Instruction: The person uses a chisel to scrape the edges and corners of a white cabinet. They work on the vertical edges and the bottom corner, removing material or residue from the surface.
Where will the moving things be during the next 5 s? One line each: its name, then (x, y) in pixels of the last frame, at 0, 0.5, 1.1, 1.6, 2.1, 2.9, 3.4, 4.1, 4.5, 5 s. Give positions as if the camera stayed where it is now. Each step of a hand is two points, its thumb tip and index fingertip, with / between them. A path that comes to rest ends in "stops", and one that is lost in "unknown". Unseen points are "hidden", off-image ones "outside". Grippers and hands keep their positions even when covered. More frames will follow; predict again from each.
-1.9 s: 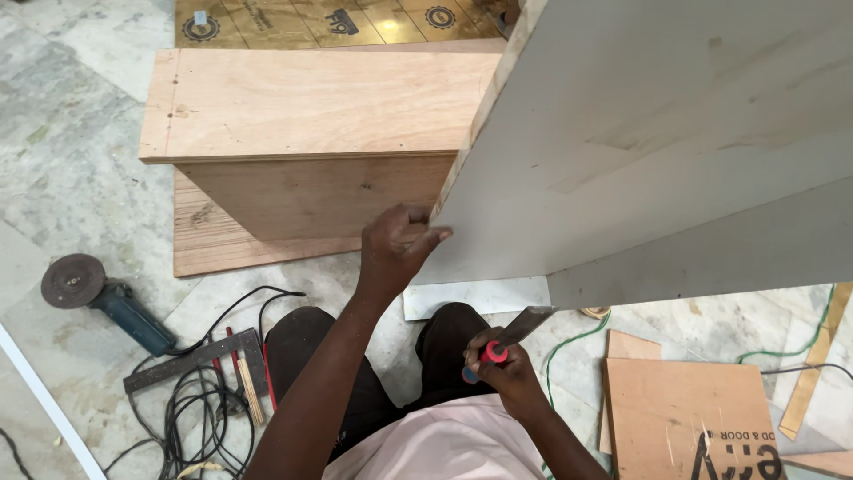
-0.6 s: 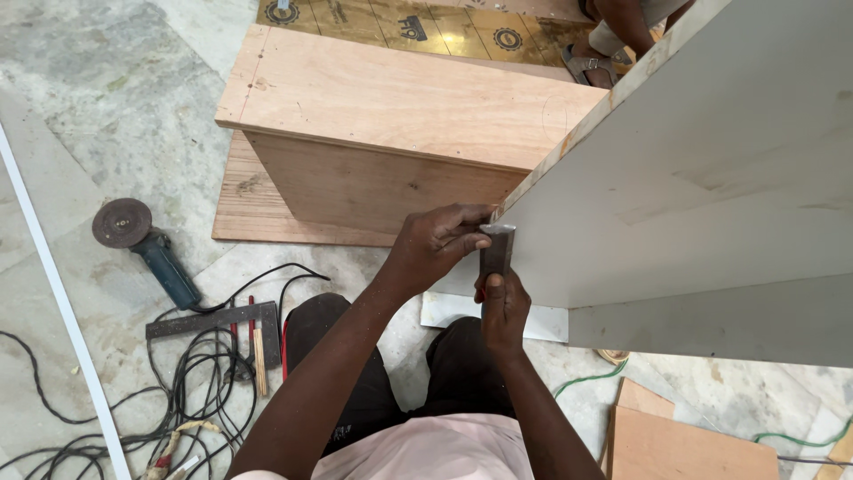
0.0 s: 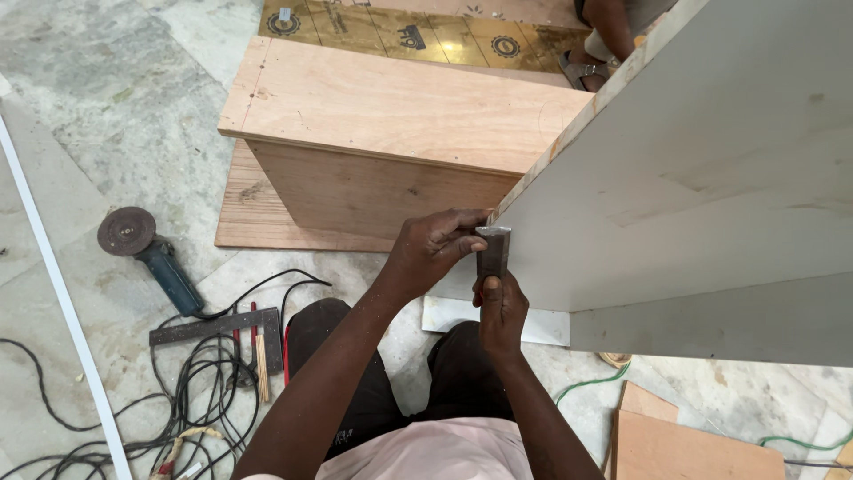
wide steel chisel with red and blue handle: (492, 264) (490, 259) (495, 253) (495, 255) (510, 232) (515, 232) (525, 211) stops
left hand: (485, 246)/(488, 211) (480, 244)/(486, 210) (480, 242)/(485, 210) (480, 241)/(483, 209) (482, 247)/(479, 208) (504, 233)/(501, 174) (519, 186)/(523, 142) (516, 182)/(513, 166) (511, 180)/(518, 146) (506, 179)/(514, 151)
right hand: (494, 277)/(479, 288) (495, 276)/(480, 286) (498, 271)/(482, 283) (501, 268)/(483, 279) (513, 253)/(493, 272) (518, 253)/(494, 267) (528, 236)/(502, 258) (532, 230)/(507, 250) stops

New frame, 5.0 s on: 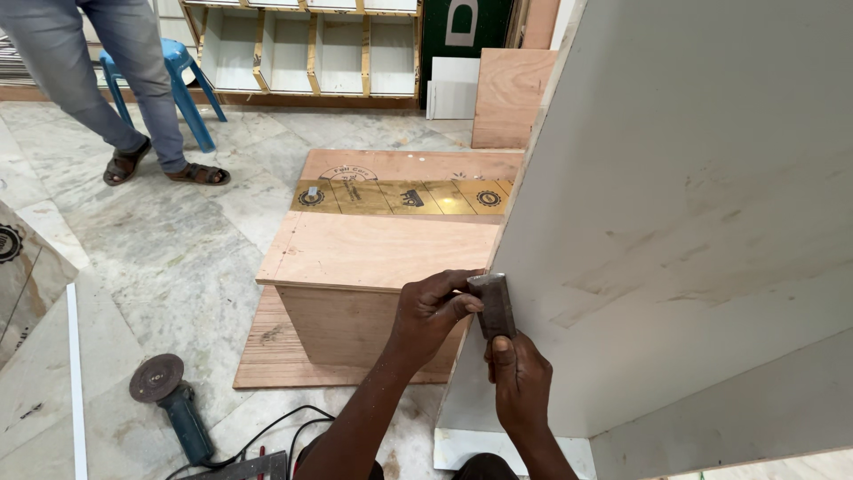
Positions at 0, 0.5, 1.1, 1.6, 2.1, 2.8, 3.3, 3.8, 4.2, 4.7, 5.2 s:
wide steel chisel with red and blue handle: (497, 321) (498, 315) (498, 314) (497, 319) (499, 313) (498, 312) (504, 294) (506, 289) stops
left hand: (476, 298)/(480, 277) (480, 291)/(483, 282) (480, 292)/(480, 285) (481, 291)/(480, 283) (481, 291)/(481, 282) (478, 290)/(482, 276) (481, 291)/(485, 270) (484, 290)/(485, 269) (491, 278)/(492, 240) stops
right hand: (503, 335)/(491, 357) (505, 333)/(492, 356) (504, 332)/(490, 354) (503, 333)/(487, 358) (502, 331)/(489, 355) (503, 324)/(486, 348) (509, 309)/(490, 338) (510, 305)/(492, 333) (512, 308)/(494, 335) (511, 300)/(493, 328) (514, 298)/(494, 327)

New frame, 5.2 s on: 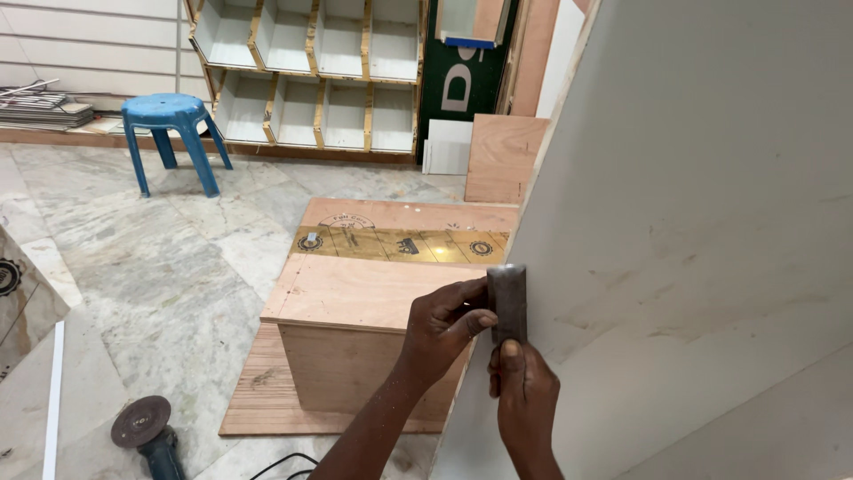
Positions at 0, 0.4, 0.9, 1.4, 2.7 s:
wide steel chisel with red and blue handle: (509, 324) (511, 318) (509, 326) (553, 256) (569, 399)
left hand: (492, 313)/(493, 280) (494, 311)/(494, 278) (496, 311)/(495, 278) (497, 307)/(491, 274) (498, 299)/(497, 297)
right hand: (513, 337)/(493, 366) (515, 334)/(496, 362) (512, 337)/(495, 367) (564, 261)/(534, 297) (581, 394)/(552, 424)

